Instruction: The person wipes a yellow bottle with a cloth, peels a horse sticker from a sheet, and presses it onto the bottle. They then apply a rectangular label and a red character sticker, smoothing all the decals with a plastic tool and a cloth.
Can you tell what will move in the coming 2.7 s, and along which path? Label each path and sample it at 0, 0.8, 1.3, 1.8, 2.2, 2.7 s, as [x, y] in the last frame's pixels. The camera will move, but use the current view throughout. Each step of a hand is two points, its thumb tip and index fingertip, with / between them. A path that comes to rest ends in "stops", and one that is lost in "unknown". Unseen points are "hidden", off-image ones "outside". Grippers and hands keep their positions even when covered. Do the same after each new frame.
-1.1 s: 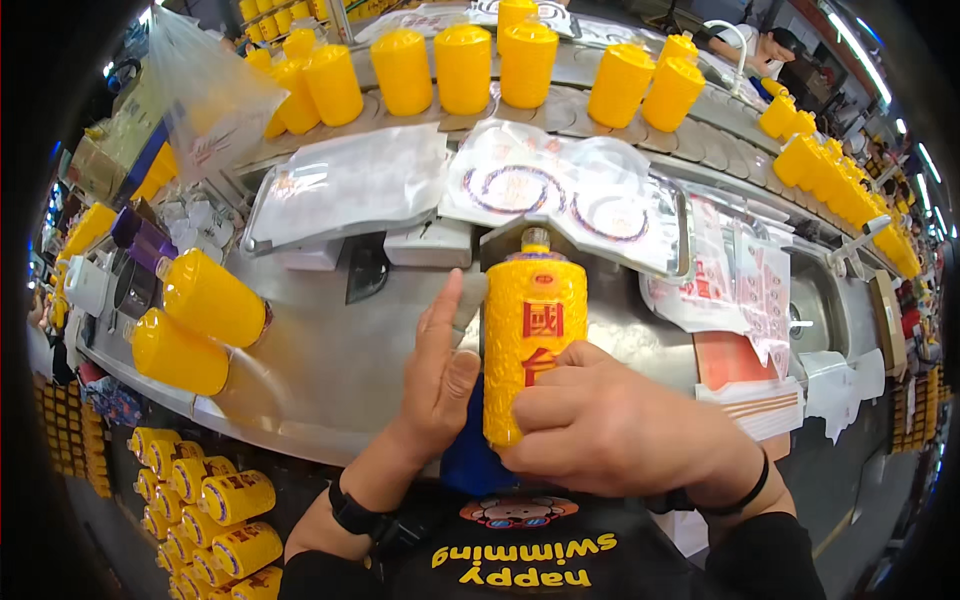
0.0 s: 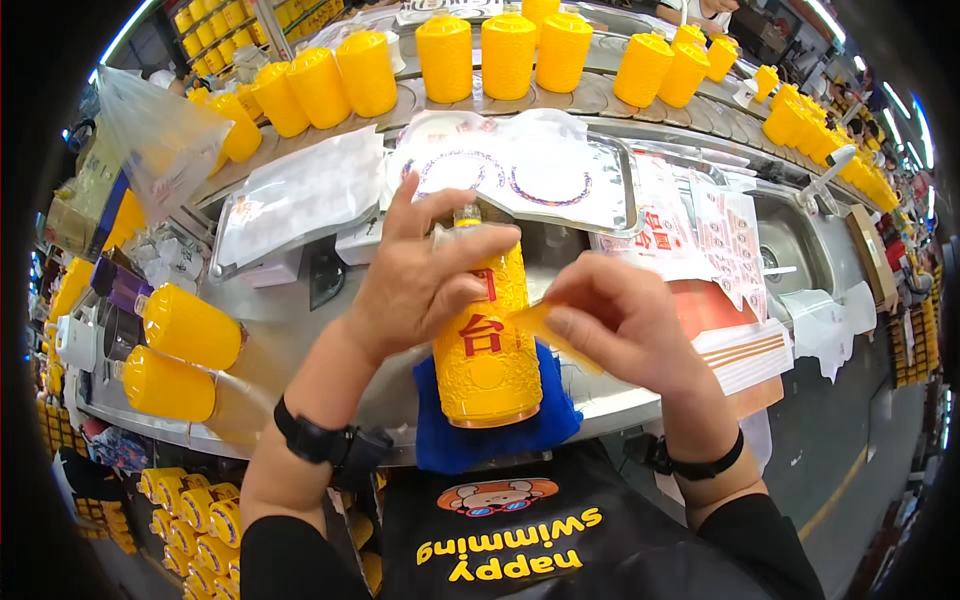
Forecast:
yellow bottle with red characters: [485, 322] [474, 328] [457, 341] stops
left hand: [488, 290]/[503, 240] [393, 321]/[406, 265] [384, 318]/[402, 281] stops
right hand: [549, 323]/[554, 308] [737, 217]/[721, 212] [743, 226]/[753, 234] [754, 228]/[760, 233] [748, 211]/[757, 216] [745, 221]/[750, 228]

